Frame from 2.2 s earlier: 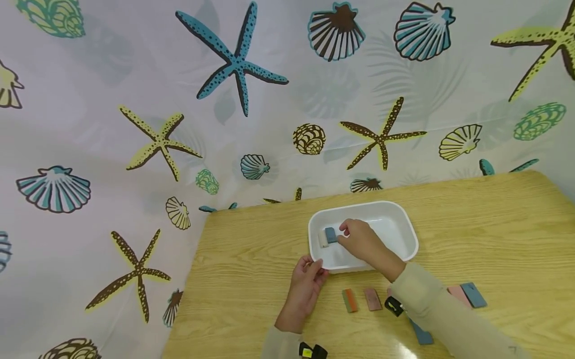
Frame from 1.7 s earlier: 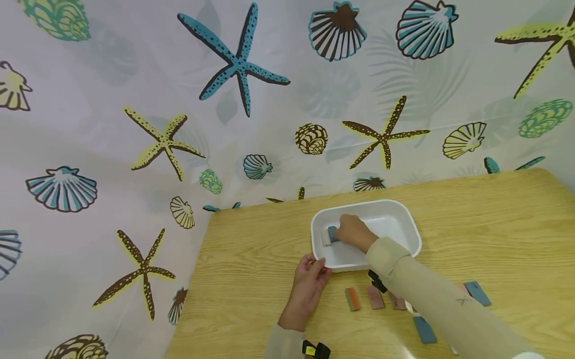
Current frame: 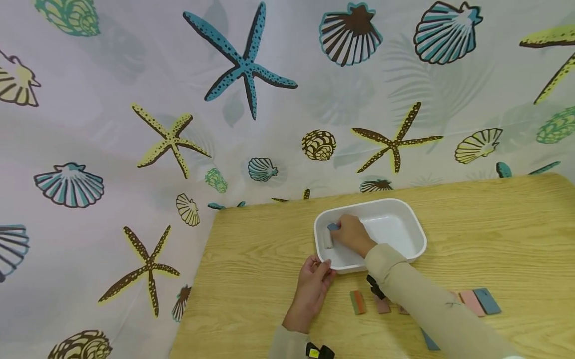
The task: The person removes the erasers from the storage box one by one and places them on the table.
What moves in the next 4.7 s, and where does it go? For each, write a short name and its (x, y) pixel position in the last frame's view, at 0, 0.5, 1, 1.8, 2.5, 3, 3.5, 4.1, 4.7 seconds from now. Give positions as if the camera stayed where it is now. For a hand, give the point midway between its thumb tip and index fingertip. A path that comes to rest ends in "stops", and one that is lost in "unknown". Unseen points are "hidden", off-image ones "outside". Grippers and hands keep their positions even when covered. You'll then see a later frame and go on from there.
blue eraser: (333, 227) (331, 228) (356, 228) (394, 260) (399, 301) (407, 328) (406, 335) (404, 333) (405, 338)
right hand: (335, 229) (331, 225) (356, 227) (392, 259) (395, 296) (400, 323) (401, 330) (398, 326) (387, 298)

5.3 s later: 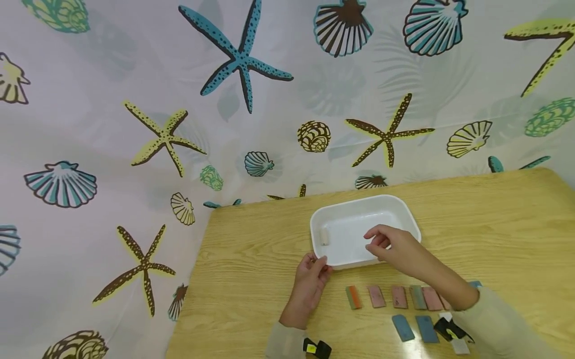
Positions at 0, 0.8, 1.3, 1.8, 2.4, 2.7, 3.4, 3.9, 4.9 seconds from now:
small white eraser: (324, 236) (324, 236) (324, 236) (324, 234) (324, 233) (327, 232) (348, 238) (372, 264) (383, 328)
right hand: (364, 241) (335, 233) (327, 234) (326, 232) (326, 232) (329, 233) (351, 239) (372, 263) (382, 326)

